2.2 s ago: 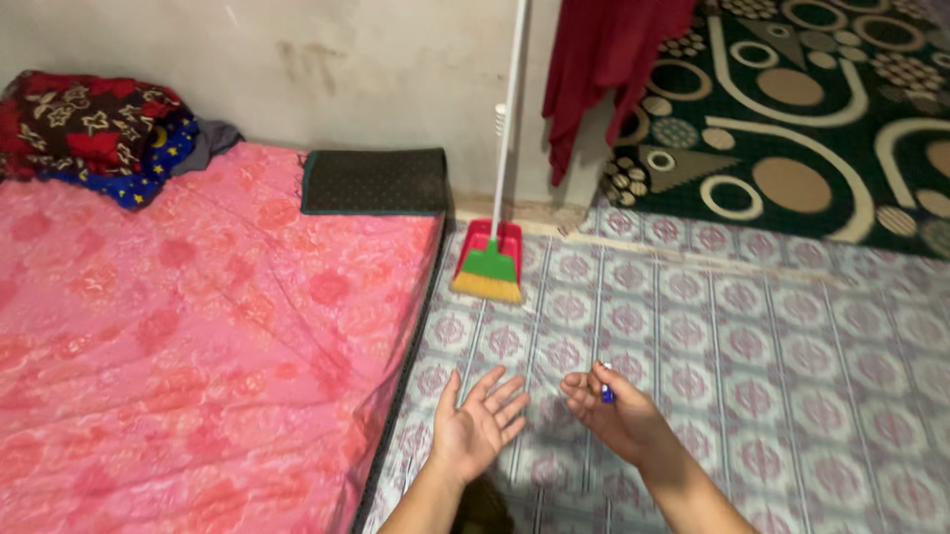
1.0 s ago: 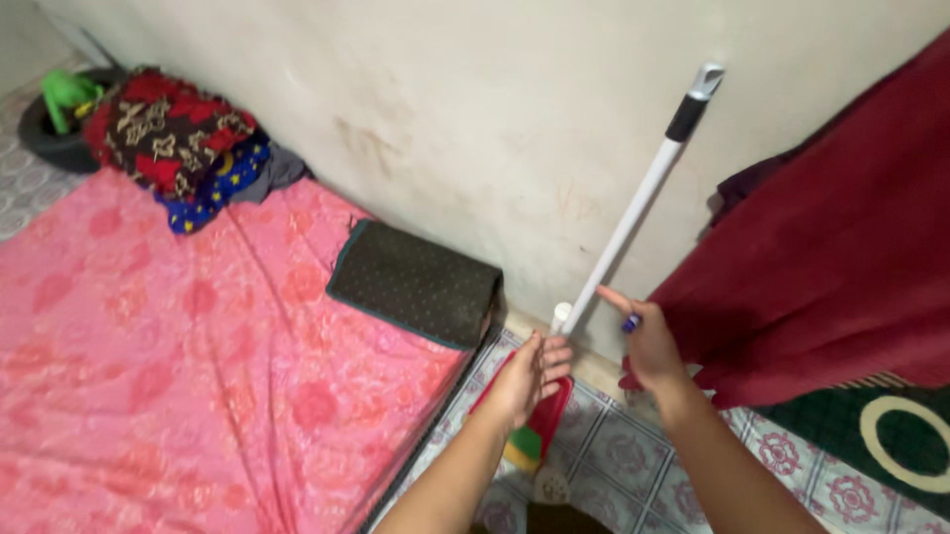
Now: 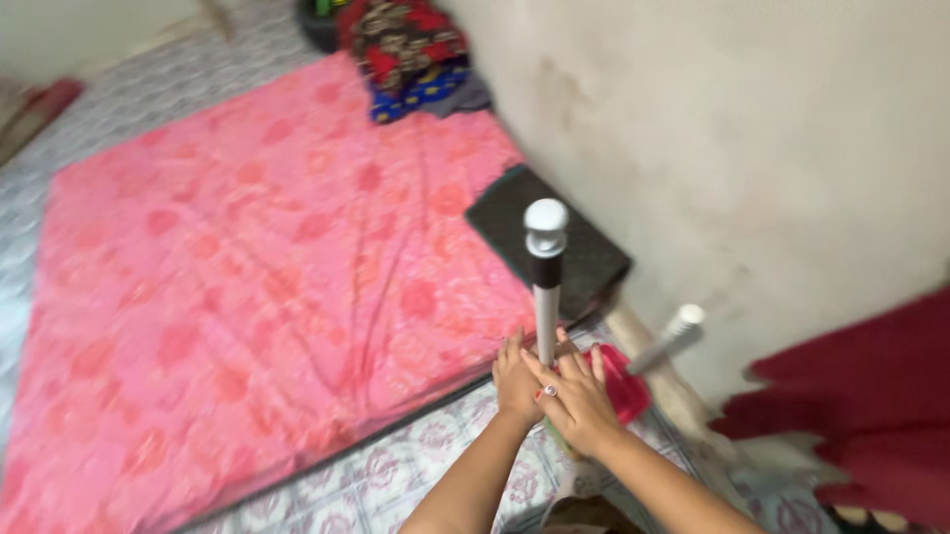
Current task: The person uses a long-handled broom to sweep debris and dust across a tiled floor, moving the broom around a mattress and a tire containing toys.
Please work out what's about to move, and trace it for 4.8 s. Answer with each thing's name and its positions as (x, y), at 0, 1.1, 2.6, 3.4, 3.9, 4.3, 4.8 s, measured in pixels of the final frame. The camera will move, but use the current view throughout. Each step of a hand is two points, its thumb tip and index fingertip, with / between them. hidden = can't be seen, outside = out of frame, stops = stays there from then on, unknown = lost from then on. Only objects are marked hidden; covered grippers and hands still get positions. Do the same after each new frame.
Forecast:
white-handled broom with green and yellow head: (546, 349) outside outside outside outside outside outside
left hand: (560, 371)/(547, 341) outside outside outside outside outside outside
right hand: (539, 395)/(525, 353) outside outside outside outside outside outside

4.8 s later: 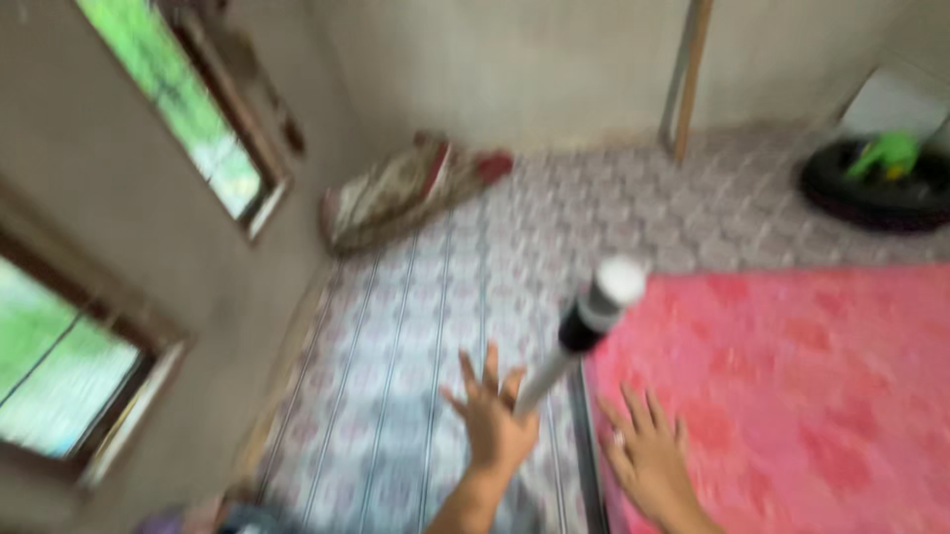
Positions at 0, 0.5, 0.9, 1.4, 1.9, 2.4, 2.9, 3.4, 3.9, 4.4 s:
white-handled broom with green and yellow head: (531, 396) (560, 242) (566, 173) (573, 129) (624, 90) (689, 45) (755, 43) (831, 44) (905, 38) (920, 94)
left hand: (529, 396)/(526, 367) (554, 255)/(559, 236) (561, 183)/(566, 165) (569, 129)/(577, 113) (620, 93)/(630, 83) (686, 52)/(691, 42) (752, 43)/(762, 35) (823, 49)/(836, 37) (896, 43)/(915, 28) (905, 94)/(916, 90)
right hand: (603, 433)/(603, 391) (600, 275)/(607, 251) (587, 185)/(589, 166) (596, 137)/(601, 122) (645, 101)/(655, 94) (707, 63)/(720, 54) (765, 56)/(781, 56) (848, 58)/(857, 60) (911, 61)/(921, 62) (928, 105)/(935, 106)

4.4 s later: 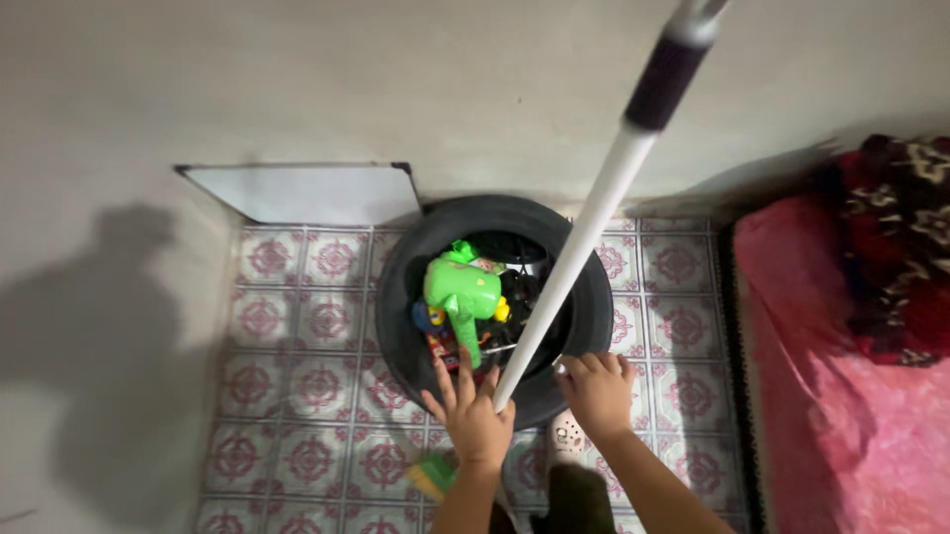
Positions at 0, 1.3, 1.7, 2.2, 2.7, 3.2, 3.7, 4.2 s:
white-handled broom with green and yellow head: (515, 371) (506, 332) (481, 360) (434, 425) (308, 493) (114, 471) (135, 356) (95, 259)
left hand: (505, 400)/(497, 371) (496, 345)/(488, 331) (471, 386)/(464, 380) (409, 446)/(398, 435) (301, 455)/(286, 444) (170, 453)/(146, 418) (175, 330)/(158, 310) (146, 247)/(145, 232)
right hand: (561, 375)/(564, 362) (519, 324)/(519, 301) (484, 381)/(491, 341) (430, 414)/(423, 409) outside outside/(4, 508) outside/(3, 364) (13, 268)/(4, 257)

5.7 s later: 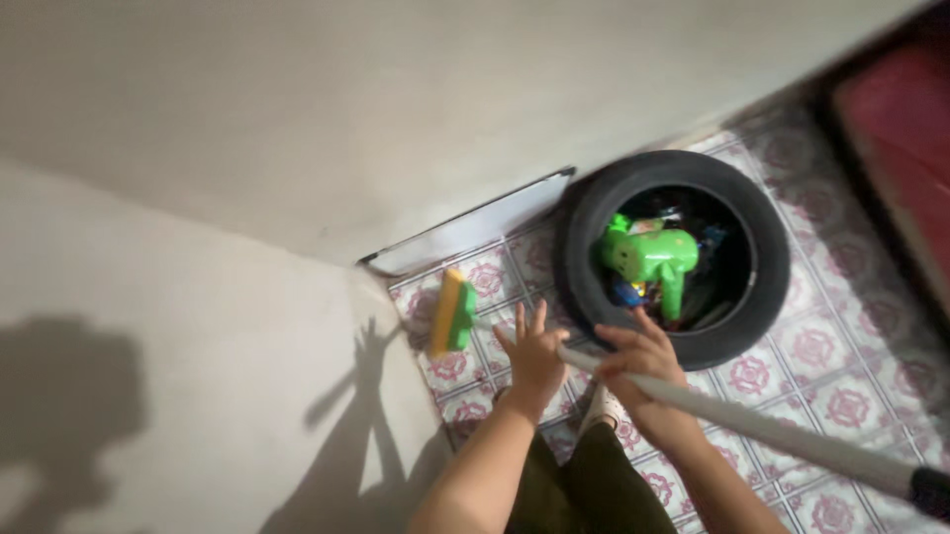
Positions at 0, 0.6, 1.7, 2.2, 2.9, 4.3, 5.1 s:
white-handled broom with green and yellow head: (582, 360) (619, 369) (624, 368) (655, 405) (654, 404) (578, 370) (613, 438)
left hand: (565, 348)/(563, 338) (592, 346)/(594, 345) (616, 354)/(607, 345) (640, 377)/(626, 376) (633, 386)/(624, 375) (557, 358)/(545, 359) (591, 426)/(578, 429)
right hand: (610, 380)/(605, 377) (664, 400)/(653, 382) (663, 400)/(654, 389) (714, 423)/(702, 397) (704, 418)/(688, 398) (612, 389)/(609, 390) (662, 457)/(661, 454)

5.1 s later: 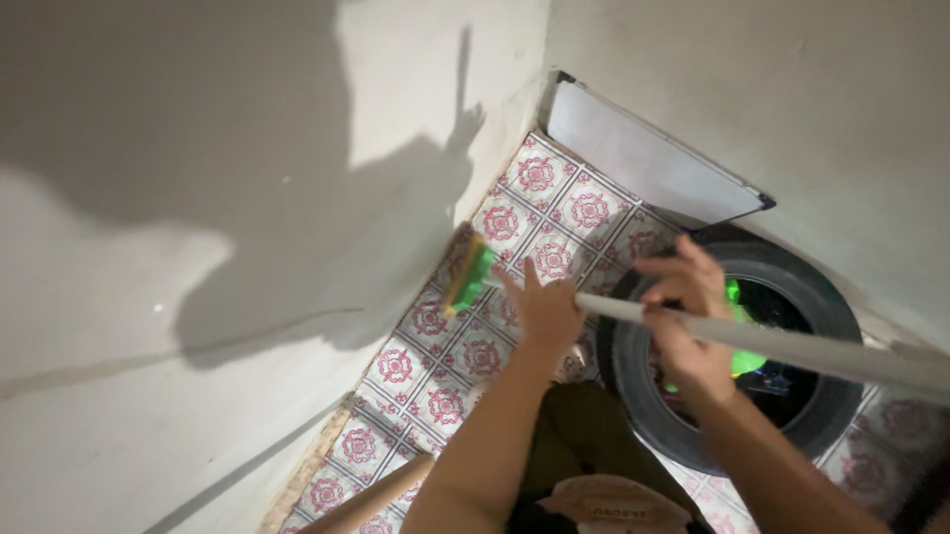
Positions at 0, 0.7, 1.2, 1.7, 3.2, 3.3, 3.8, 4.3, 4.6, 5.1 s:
white-handled broom with green and yellow head: (601, 304) (549, 406) (545, 475) (595, 501) (626, 460) (615, 442) (639, 458) (574, 463) (548, 507) outside
left hand: (579, 306)/(567, 298) (536, 385)/(526, 381) (535, 446)/(522, 433) (557, 449)/(556, 426) (623, 425)/(612, 407) (613, 410)/(617, 388) (617, 414)/(626, 402) (561, 418)/(574, 412) (540, 460)/(553, 455) outside
right hand: (646, 314)/(651, 309) (581, 445)/(586, 425) outside/(565, 524) outside (642, 526)/(649, 533) (623, 502)/(630, 504) (643, 532)/(658, 519) (593, 521)/(583, 524) outside outside

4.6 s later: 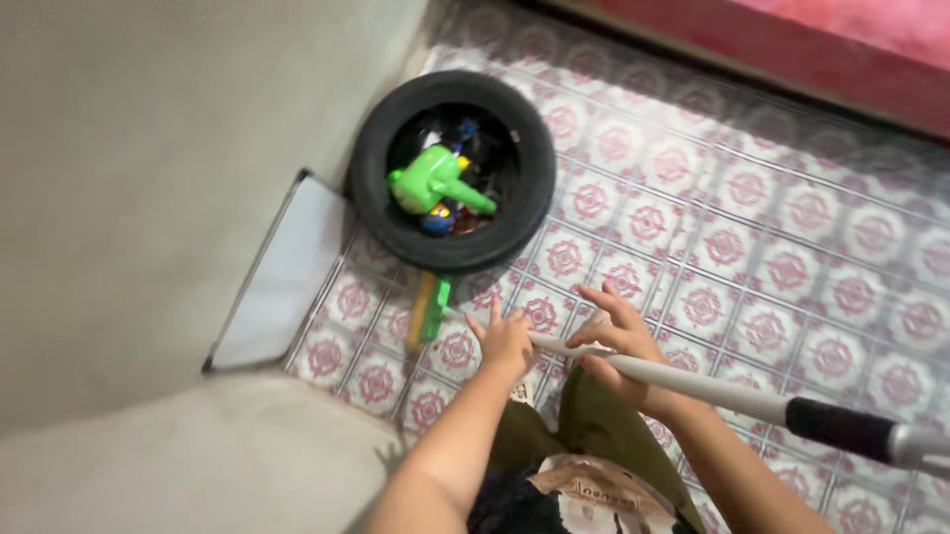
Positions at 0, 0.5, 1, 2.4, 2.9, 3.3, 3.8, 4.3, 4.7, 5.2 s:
white-handled broom with green and yellow head: (552, 344) (649, 360) (586, 386) (641, 360) (507, 353) (523, 316) (448, 334) (427, 337) (366, 368) (358, 311)
left hand: (534, 344)/(531, 330) (618, 353)/(613, 352) (569, 386)/(568, 368) (615, 346)/(612, 349) (499, 344)/(497, 340) (512, 325)/(507, 313) (438, 325)/(431, 319) (423, 322)/(420, 327) (376, 339)/(368, 343) (381, 295)/(373, 311)
right hand: (584, 361)/(578, 348) (706, 386)/(700, 371) (626, 403)/(617, 393) (678, 367)/(668, 350) (524, 376)/(519, 369) (547, 319)/(531, 309) (452, 356)/(453, 348) (434, 354)/(432, 352) (364, 383)/(349, 389) (344, 317)/(329, 317)

